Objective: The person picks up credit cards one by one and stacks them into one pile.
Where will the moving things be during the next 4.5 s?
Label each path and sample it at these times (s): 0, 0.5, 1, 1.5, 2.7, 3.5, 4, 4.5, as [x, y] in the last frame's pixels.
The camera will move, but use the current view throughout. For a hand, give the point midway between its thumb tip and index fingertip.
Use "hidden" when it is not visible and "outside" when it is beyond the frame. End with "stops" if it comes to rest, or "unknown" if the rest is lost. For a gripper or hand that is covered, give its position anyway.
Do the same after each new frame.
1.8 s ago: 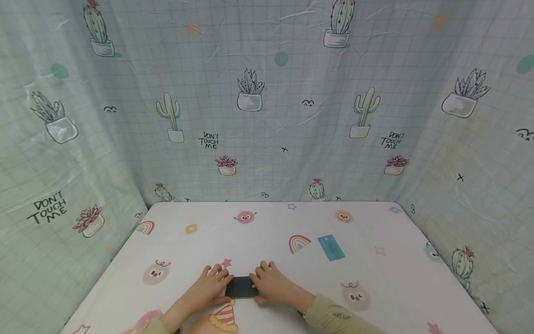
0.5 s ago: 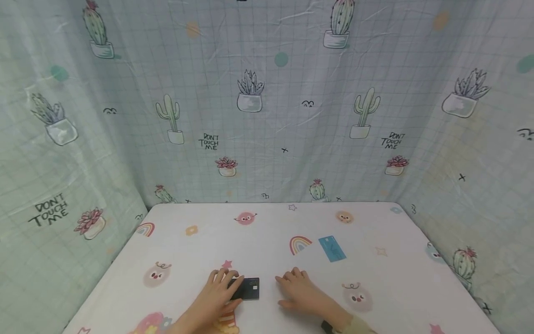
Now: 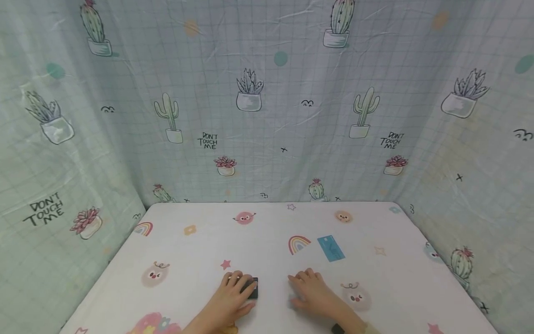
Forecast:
left hand: [254, 296] [273, 293] [290, 287] [302, 272] [315, 251] [316, 246] [318, 248] [320, 248]
right hand: [287, 291] [298, 286] [314, 278] [329, 271] [331, 255] [330, 254] [325, 252] [329, 254]

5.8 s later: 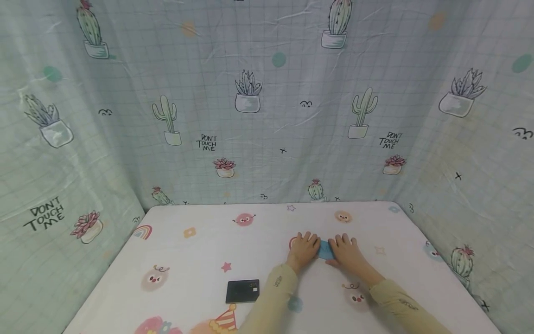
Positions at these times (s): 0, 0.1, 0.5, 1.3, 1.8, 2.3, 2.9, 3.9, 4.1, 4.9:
blue credit card: [326, 250] [326, 250] [326, 250] [326, 252] [327, 252] [326, 257] [319, 263] [302, 271] [298, 273] [286, 277]
left hand: [318, 249] [318, 249] [318, 249] [319, 250] [321, 251] [319, 255] [311, 264] [293, 272] [289, 275] [278, 281]
right hand: [328, 253] [328, 253] [328, 253] [328, 254] [329, 255] [329, 259] [322, 265] [306, 273] [302, 275] [293, 279]

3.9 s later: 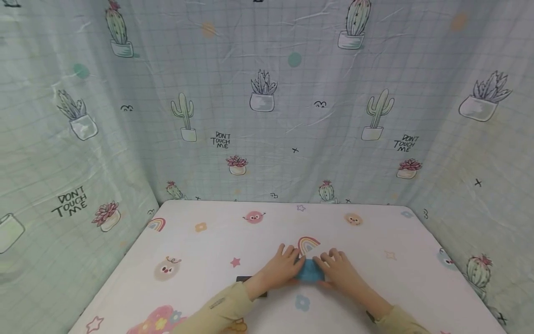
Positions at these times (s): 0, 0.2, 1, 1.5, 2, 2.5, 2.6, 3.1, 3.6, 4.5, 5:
blue credit card: [310, 270] [306, 272] [294, 275] [285, 280] [277, 280] [268, 282] [267, 282] [261, 282] [255, 283] [251, 285] [251, 286]
left hand: [302, 271] [297, 274] [286, 278] [276, 282] [268, 282] [257, 286] [256, 285] [250, 284] [244, 287] [240, 288] [238, 289]
right hand: [315, 272] [310, 275] [301, 277] [294, 282] [288, 283] [278, 284] [277, 284] [270, 284] [265, 284] [261, 286] [260, 288]

